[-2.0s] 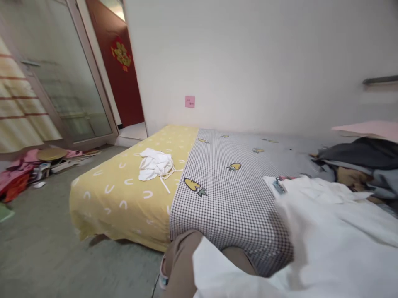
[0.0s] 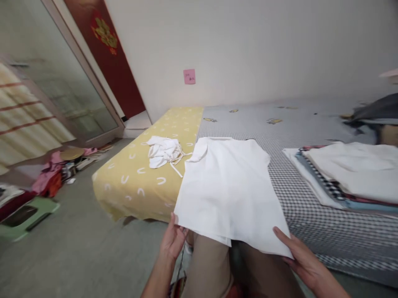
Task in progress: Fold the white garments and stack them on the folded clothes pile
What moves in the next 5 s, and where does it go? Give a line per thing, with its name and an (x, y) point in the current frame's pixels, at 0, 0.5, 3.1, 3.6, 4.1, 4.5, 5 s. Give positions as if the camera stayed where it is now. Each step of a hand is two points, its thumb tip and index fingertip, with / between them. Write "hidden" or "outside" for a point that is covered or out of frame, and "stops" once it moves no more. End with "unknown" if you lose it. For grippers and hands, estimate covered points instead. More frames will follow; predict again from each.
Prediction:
white short-sleeved top: (229, 189) (229, 189) hidden (256, 82) (227, 159) (232, 163) (232, 172)
left hand: (175, 214)/(179, 209) (191, 217)/(193, 214) unknown

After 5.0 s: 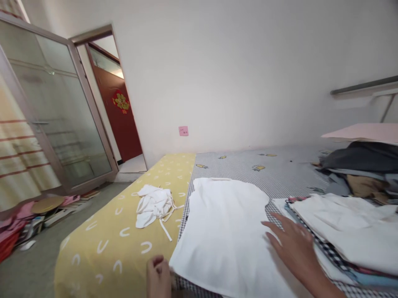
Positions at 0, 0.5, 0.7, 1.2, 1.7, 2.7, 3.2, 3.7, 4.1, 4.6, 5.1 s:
white short-sleeved top: (229, 232) (227, 218) (227, 216) (238, 212) (235, 212) (228, 220) (226, 213) (225, 212) (225, 216) (225, 227) (228, 231)
right hand: (270, 233)/(262, 225) (224, 243)/(216, 230) (225, 243)/(217, 230) (226, 246)/(220, 233) (225, 246)/(218, 228) (223, 236)/(217, 226) (224, 242)/(218, 229) (224, 243)/(219, 230) (224, 235)/(218, 225) (230, 240)/(222, 225) (277, 251)/(273, 260)

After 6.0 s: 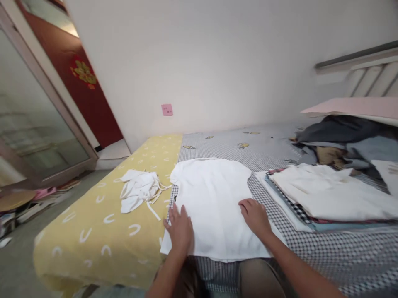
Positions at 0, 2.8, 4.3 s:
white short-sleeved top: (215, 205) (225, 206) (226, 207)
left hand: (187, 216)/(186, 205) (188, 239)/(186, 231) (190, 253)/(192, 246)
right hand: (242, 205)/(238, 204) (214, 193)/(214, 188) (219, 234)/(217, 226)

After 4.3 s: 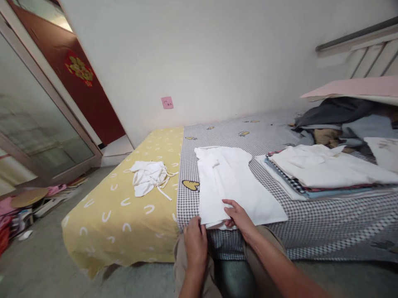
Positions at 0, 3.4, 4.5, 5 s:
white short-sleeved top: (230, 186) (226, 185) (218, 181) (220, 186)
left hand: (199, 225)/(201, 220) (192, 191)/(190, 183) stops
right hand: (224, 208)/(222, 203) (259, 183)/(260, 186) (226, 146)/(227, 143) (249, 185)/(245, 187)

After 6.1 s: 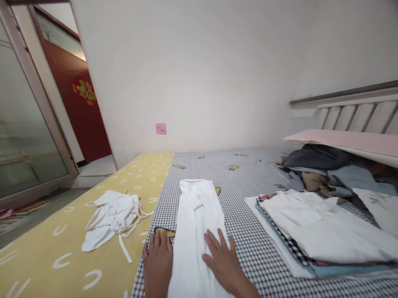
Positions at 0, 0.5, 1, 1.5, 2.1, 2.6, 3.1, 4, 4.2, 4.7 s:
white short-sleeved top: (199, 236) (203, 246) (200, 228) (201, 235) (203, 246) (203, 246) (201, 248) (203, 295) (204, 270) (204, 253)
left hand: (165, 243)/(164, 231) (166, 242)/(165, 231) (165, 246)/(165, 233) (166, 246)/(166, 233) (168, 243)/(166, 230) (160, 280)/(168, 254) (179, 281)/(188, 272) unknown
right hand: (202, 252)/(202, 235) (234, 244)/(229, 230) (199, 209)/(200, 203) unknown

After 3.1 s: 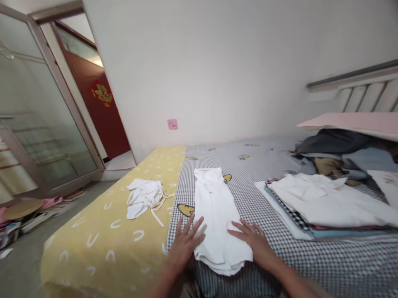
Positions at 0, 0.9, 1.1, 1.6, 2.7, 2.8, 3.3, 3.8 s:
white short-sleeved top: (216, 219) (219, 240) (219, 228) (218, 223) (218, 228) (219, 224) stops
right hand: (238, 244)/(228, 233) (252, 250)/(240, 242) (235, 208)/(229, 208) (224, 193)/(223, 194) (206, 212)/(204, 202) (207, 213)/(204, 202) (219, 198)/(216, 194) (220, 205)/(217, 195)

